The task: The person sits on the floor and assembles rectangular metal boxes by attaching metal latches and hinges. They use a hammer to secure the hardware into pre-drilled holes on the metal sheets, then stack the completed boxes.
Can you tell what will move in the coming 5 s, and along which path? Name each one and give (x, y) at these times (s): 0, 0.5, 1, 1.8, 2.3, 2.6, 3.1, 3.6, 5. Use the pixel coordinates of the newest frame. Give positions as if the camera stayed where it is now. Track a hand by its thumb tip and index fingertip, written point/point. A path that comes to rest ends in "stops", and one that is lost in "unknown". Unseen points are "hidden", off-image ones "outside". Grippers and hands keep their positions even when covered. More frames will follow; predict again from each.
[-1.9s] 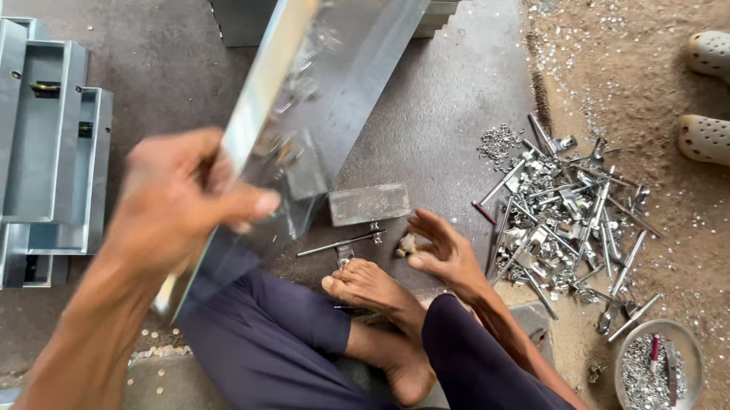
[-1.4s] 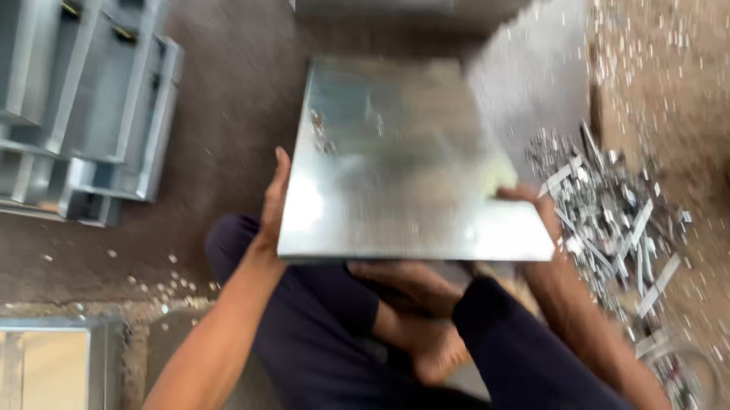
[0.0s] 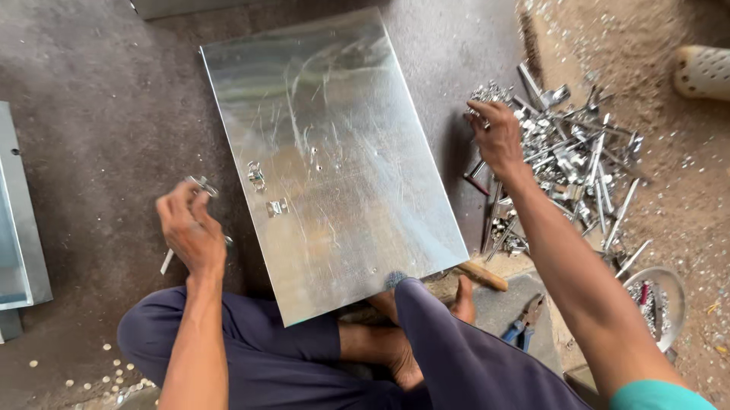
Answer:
shiny rectangular sheet-metal box lid: (333, 165) (333, 165) (333, 165) (333, 165) (333, 165) (333, 165) (333, 165) (318, 148) (316, 148)
steel sliding latch bolt with hasp: (192, 216) (357, 161) (341, 154) (302, 152) (306, 154) (305, 151) (309, 153) (289, 152) (377, 228)
left hand: (199, 192)/(194, 185) (384, 162)/(381, 157) (363, 151)/(365, 150) (303, 152)/(300, 148) (301, 154)/(300, 152) (304, 153)/(300, 146) (304, 152)/(305, 145) (264, 191)/(247, 173) (295, 200)/(307, 189)
right hand: (468, 119)/(467, 108) (472, 96)/(467, 92) (463, 96)/(465, 94) (304, 133)/(309, 135) (316, 132)/(317, 139) (308, 123)/(306, 118) (317, 150)/(332, 125) (314, 155)/(309, 139) (368, 187)/(359, 193)

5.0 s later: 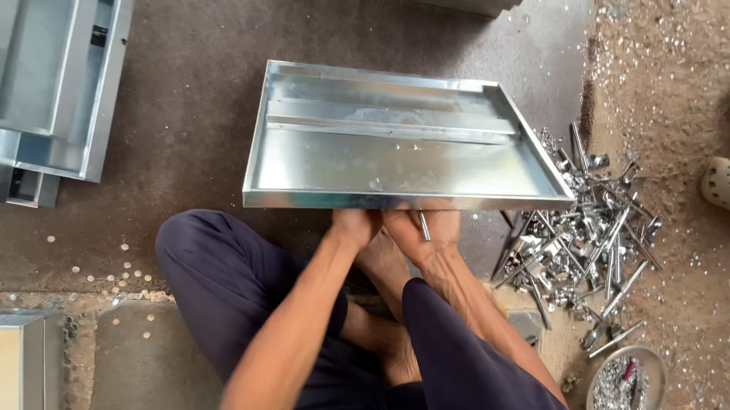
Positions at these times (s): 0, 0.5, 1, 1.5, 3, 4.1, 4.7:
shiny rectangular sheet-metal box lid: (394, 137) (386, 101) (399, 100) (383, 136) (398, 118) (441, 125) (451, 112)
steel sliding latch bolt with hasp: (423, 224) (406, 182) (414, 178) (402, 242) (403, 222) (439, 233) (443, 217)
wooden-handled hammer: (478, 256) (478, 256) (478, 256) (487, 269) (527, 234) (555, 147) (489, 183)
left hand: (358, 177)/(372, 170) (353, 122)/(377, 113) (364, 117)/(385, 114) (364, 178)/(381, 175) (371, 169)/(386, 164) (396, 189)/(413, 183) (403, 195)/(452, 162)
right hand: (432, 183)/(425, 183) (378, 213)/(405, 156) (437, 164)/(451, 172) (509, 312)/(508, 317) (525, 235)/(522, 252) (508, 206)/(521, 204) (488, 230)/(475, 246)

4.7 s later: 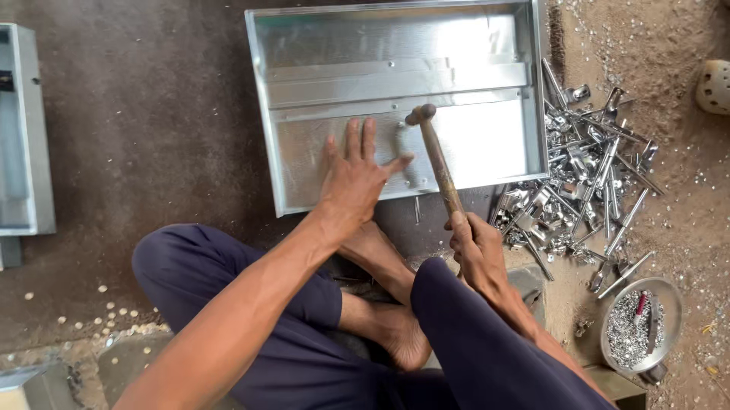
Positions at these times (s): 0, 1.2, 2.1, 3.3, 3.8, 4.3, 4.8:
shiny rectangular sheet-metal box lid: (399, 102) (408, 115) hidden outside outside stops
steel sliding latch bolt with hasp: (417, 208) (417, 208) outside hidden hidden hidden hidden
wooden-handled hammer: (440, 173) (444, 197) outside stops
right hand: (458, 218)/(450, 237) (462, 228)/(463, 252) (392, 250)/(395, 236) (368, 183)/(368, 167) (333, 151)/(332, 127) (248, 150)/(228, 116) (120, 227)/(50, 195)

